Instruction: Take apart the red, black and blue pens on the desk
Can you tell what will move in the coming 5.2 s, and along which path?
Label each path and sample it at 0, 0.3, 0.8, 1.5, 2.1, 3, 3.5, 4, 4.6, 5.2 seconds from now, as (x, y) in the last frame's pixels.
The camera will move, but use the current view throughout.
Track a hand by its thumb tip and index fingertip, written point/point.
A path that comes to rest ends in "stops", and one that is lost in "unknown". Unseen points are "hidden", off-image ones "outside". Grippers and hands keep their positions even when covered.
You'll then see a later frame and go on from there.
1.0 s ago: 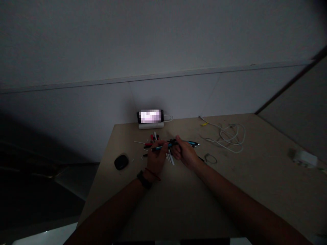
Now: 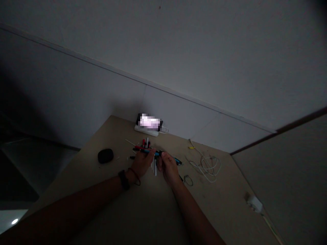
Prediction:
left hand: (156, 149)/(152, 162) (156, 149)/(152, 162) (155, 149)/(152, 161) (155, 148)/(151, 162) (155, 148)/(152, 162) (155, 148)/(152, 161) (160, 155)/(159, 155) (159, 154)/(157, 160) (158, 153)/(155, 158) (160, 154)/(155, 160)
right hand: (162, 154)/(161, 163) (164, 153)/(162, 163) (163, 154)/(160, 160) (164, 153)/(161, 162) (163, 154)/(161, 162) (161, 157)/(162, 155) (160, 157)/(161, 154) (161, 157)/(162, 155) stops

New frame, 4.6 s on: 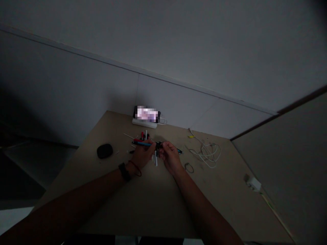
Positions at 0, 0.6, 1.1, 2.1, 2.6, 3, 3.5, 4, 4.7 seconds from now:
blue pen barrel: (145, 144) (145, 145) (139, 144) (137, 145) (136, 143) (139, 144) stops
thin white pen refill: hidden hidden (154, 146) (156, 145) (155, 145) (157, 147) (158, 152) stops
left hand: (157, 144)/(154, 149) (159, 145)/(154, 151) (154, 142)/(152, 150) (154, 141)/(151, 147) (153, 139)/(150, 144) (156, 142)/(157, 145) (160, 145)/(159, 151) (160, 146)/(159, 154) (158, 145)/(157, 154)
right hand: (163, 144)/(162, 146) (163, 143)/(162, 147) (165, 142)/(164, 145) (167, 140)/(165, 144) (168, 140)/(165, 144) (165, 141)/(164, 144) (162, 143)/(160, 146) (165, 140)/(163, 143) (163, 142)/(156, 142)

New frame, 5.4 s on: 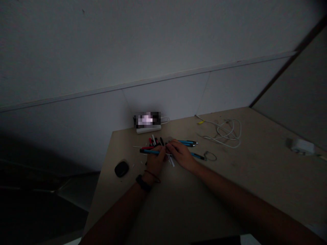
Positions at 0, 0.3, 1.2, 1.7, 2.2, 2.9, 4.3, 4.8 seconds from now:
thin white pen refill: (169, 154) (168, 155) (168, 154) (169, 152) (168, 153) (168, 154) (166, 147) (168, 142)
left hand: (166, 146)/(166, 157) (166, 146)/(166, 157) (164, 147)/(167, 155) (165, 146)/(168, 154) (165, 147)/(167, 156) (165, 146)/(166, 156) (158, 142)/(164, 154) (155, 142)/(162, 155)
right hand: (167, 144)/(168, 153) (167, 145)/(168, 153) (172, 141)/(171, 152) (173, 143)/(171, 156) (169, 144)/(169, 149) (167, 145)/(167, 148) (169, 141)/(173, 152) (174, 136)/(175, 147)

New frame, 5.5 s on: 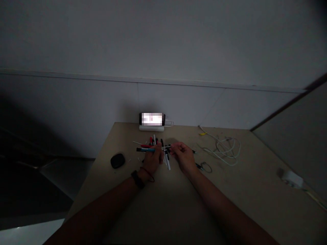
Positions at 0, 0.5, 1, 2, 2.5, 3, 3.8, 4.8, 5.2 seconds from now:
blue pen barrel: (146, 150) (147, 150) (147, 150) (176, 145) (174, 144) (172, 146) (178, 147) stops
thin white pen refill: (167, 147) (167, 147) (165, 149) (165, 154) (165, 153) (165, 155) hidden hidden hidden
left hand: (161, 143)/(162, 158) (161, 143)/(163, 158) (162, 143)/(163, 158) (171, 153)/(168, 164) (165, 145)/(165, 150) (164, 145)/(165, 146) (169, 150)/(170, 153) (183, 177)/(190, 164) (183, 185)/(185, 156)
right hand: (171, 146)/(172, 147) (171, 146)/(172, 147) (165, 151)/(165, 154) (170, 149)/(170, 153) (171, 146)/(175, 136) (168, 149)/(170, 141) (167, 153)/(165, 156) (164, 158)/(159, 156) (162, 162)/(161, 160)

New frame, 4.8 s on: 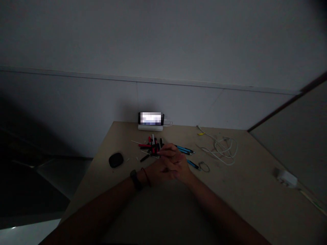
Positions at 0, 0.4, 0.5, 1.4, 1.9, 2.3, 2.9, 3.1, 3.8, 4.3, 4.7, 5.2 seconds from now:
blue pen with black grip: (192, 163) (192, 163) (192, 163) (192, 163) (192, 163) (192, 163) (192, 163) (192, 163) (192, 163) (183, 159) (178, 156) (173, 153)
left hand: (181, 176)/(188, 163) (181, 184)/(183, 155) (181, 185)/(183, 156) (181, 179)/(182, 153) (180, 177)/(181, 153) (180, 176)/(181, 153) (180, 174)/(179, 152) (180, 174)/(179, 152) (177, 166)/(174, 147) (169, 154)/(169, 146) (167, 152)/(167, 146) (166, 149)/(165, 146)
right hand: (162, 157)/(157, 156) (161, 161)/(159, 159) (160, 161)/(159, 161) (161, 158)/(167, 167) (160, 157)/(165, 168) (160, 156)/(164, 167) (160, 155)/(165, 168) (160, 155)/(165, 168) (169, 149)/(165, 158) (172, 151)/(173, 152) (170, 154)/(170, 154) (172, 155)/(171, 155)

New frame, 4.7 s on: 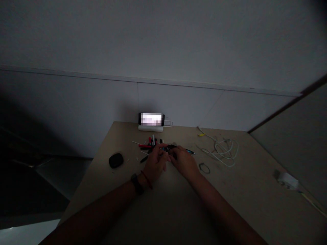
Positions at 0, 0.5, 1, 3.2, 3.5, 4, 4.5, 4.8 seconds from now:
blue pen with black grip: (179, 157) (174, 154) (170, 160) (155, 151) (154, 151) stops
left hand: (168, 153)/(168, 147) (166, 150)/(166, 146) (167, 151)/(167, 151) (166, 148)/(162, 156) (163, 146)/(161, 158) stops
right hand: (170, 155)/(170, 155) (173, 156)/(171, 155) (175, 142)/(175, 145) (172, 145)/(174, 160) (170, 146)/(170, 160) (169, 146)/(171, 165) stops

